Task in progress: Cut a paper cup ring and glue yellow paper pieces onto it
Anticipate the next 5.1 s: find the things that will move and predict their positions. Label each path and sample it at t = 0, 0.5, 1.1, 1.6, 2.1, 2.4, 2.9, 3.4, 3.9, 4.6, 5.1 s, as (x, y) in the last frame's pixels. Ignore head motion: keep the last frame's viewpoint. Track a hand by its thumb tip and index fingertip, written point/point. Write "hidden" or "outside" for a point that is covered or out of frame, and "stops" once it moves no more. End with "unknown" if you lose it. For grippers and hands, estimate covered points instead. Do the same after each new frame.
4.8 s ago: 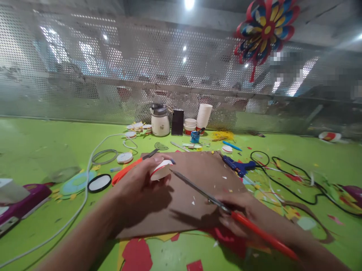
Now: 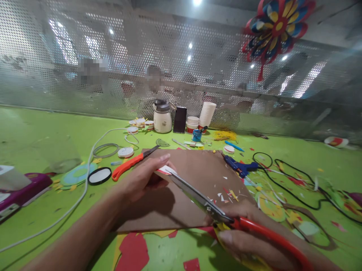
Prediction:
white and red paper cup ring: (166, 172) (166, 172) (166, 173) (166, 171) (166, 160) (170, 161) (172, 153) (168, 151) (170, 155) (174, 158) (177, 159)
large scissors with red and yellow handles: (219, 215) (218, 214) (217, 213) (218, 212) (220, 194) (224, 184) (220, 196) (223, 183) (218, 189) (218, 192) (220, 194)
left hand: (168, 156)/(173, 179) (168, 156)/(173, 178) (172, 155)/(168, 177) (170, 154)/(171, 174) (163, 155)/(176, 157) (170, 161)/(176, 154) (175, 157)/(170, 144) (177, 158)/(168, 139) (178, 164)/(171, 146) (182, 166)/(178, 150) (185, 166)/(177, 153)
right hand: (221, 238)/(206, 230) (225, 236)/(208, 223) (219, 234)/(206, 227) (220, 235)/(209, 229) (225, 205)/(211, 188) (230, 194)/(216, 176) (215, 205)/(206, 196) (228, 195)/(213, 182) (232, 205)/(213, 178) (235, 205)/(213, 180) (240, 207)/(217, 184)

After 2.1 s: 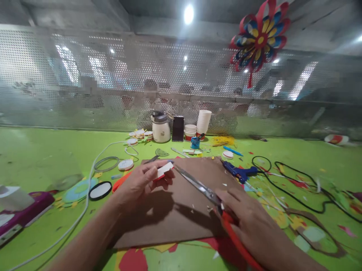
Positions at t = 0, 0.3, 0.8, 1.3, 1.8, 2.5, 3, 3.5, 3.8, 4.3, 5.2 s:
white and red paper cup ring: (163, 172) (167, 172) (168, 164) (165, 163) (167, 166) (171, 169) (173, 170) stops
large scissors with red and yellow handles: (219, 203) (223, 192) (218, 205) (221, 192) (216, 198) (217, 200) (219, 202) (220, 204) stops
left hand: (160, 168)/(173, 167) (167, 173)/(173, 165) (171, 169)/(167, 155) (173, 169)/(165, 151) (175, 175)/(168, 158) (179, 176)/(175, 161) (181, 177)/(174, 164) stops
right hand: (225, 214)/(211, 197) (229, 203)/(214, 184) (214, 214)/(206, 206) (227, 204)/(211, 190) (231, 214)/(211, 187) (235, 214)/(211, 189) (239, 215)/(214, 192) (238, 218)/(214, 195) (238, 219)/(215, 196) (237, 221)/(214, 196) (239, 218)/(215, 196)

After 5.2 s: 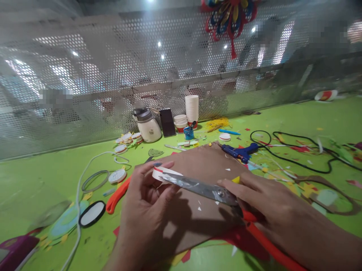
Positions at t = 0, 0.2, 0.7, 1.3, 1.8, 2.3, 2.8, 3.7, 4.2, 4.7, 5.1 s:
large scissors with red and yellow handles: (228, 198) (229, 198) (228, 198) (228, 198) (230, 197) (230, 197) (230, 195) (232, 189) (225, 188) (222, 189) (224, 184)
left hand: (176, 180)/(162, 167) (175, 180)/(163, 168) (176, 180)/(164, 167) (178, 180)/(166, 167) (176, 180)/(166, 166) (178, 181)/(170, 166) (178, 180)/(168, 166) (172, 181)/(168, 161) (171, 177)/(163, 159) (174, 177)/(161, 165) (160, 173)/(156, 164)
right hand: (251, 209)/(219, 190) (254, 207)/(221, 189) (252, 206)/(220, 189) (247, 207)/(221, 191) (249, 206)/(222, 192) (254, 206)/(224, 191) (249, 202)/(223, 188) (233, 194)/(207, 180) (240, 196)/(218, 187) (243, 197)/(219, 183) (237, 192)/(221, 178)

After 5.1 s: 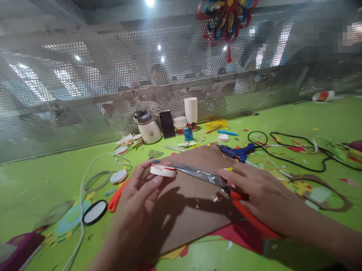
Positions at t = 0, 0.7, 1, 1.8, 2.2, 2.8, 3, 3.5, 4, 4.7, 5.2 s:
white and red paper cup ring: (163, 171) (165, 174) (162, 173) (156, 166) (156, 166) (159, 167) (161, 168) (162, 168) (165, 170) (167, 171) (169, 171)
large scissors with red and yellow handles: (221, 182) (223, 182) (221, 181) (219, 184) (220, 189) (220, 185) (221, 184) (223, 187) (225, 189) stops
left hand: (160, 172)/(156, 163) (161, 173)/(160, 162) (159, 171)/(159, 161) (152, 167)/(149, 157) (151, 168)/(149, 156) (158, 168)/(155, 158) (161, 171)/(159, 159) (164, 168)/(162, 158) (167, 171)/(164, 160) (172, 173)/(165, 159) (174, 176)/(169, 163)
right hand: (233, 190)/(217, 177) (231, 188)/(215, 174) (235, 187)/(216, 172) (240, 193)/(214, 180) (235, 196)/(213, 182) (235, 192)/(215, 180) (236, 189)/(216, 180) (237, 193)/(217, 181) (243, 192)/(219, 181) (245, 192)/(219, 182) (245, 192)/(223, 184)

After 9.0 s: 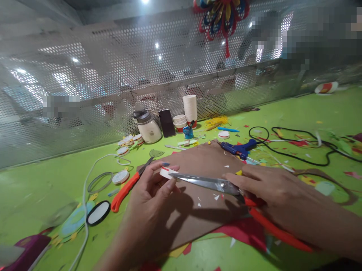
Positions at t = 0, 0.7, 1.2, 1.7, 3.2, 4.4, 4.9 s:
white and red paper cup ring: (169, 173) (168, 173) (168, 174) (167, 174) (163, 169) (194, 188) (195, 185)
large scissors with red and yellow handles: (230, 188) (230, 189) (230, 188) (230, 190) (219, 175) (227, 176) (227, 176)
left hand: (177, 175)/(173, 167) (177, 176)/(173, 168) (177, 177)/(173, 169) (174, 176)/(171, 167) (155, 168)/(154, 162) (191, 185)/(189, 176) (195, 190)/(188, 175)
right hand: (253, 191)/(226, 186) (252, 193)/(226, 184) (253, 192)/(228, 188) (249, 195)/(226, 190) (229, 181)/(218, 172) (197, 195)/(199, 196) (207, 174)/(201, 185)

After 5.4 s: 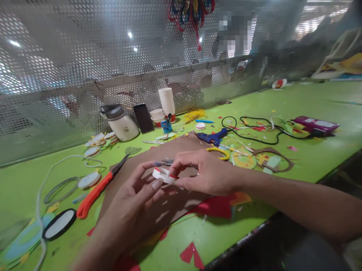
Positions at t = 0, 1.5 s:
left hand: (163, 180)/(160, 166) (159, 181)/(153, 162)
right hand: (173, 185)/(170, 184) (169, 166)/(180, 174)

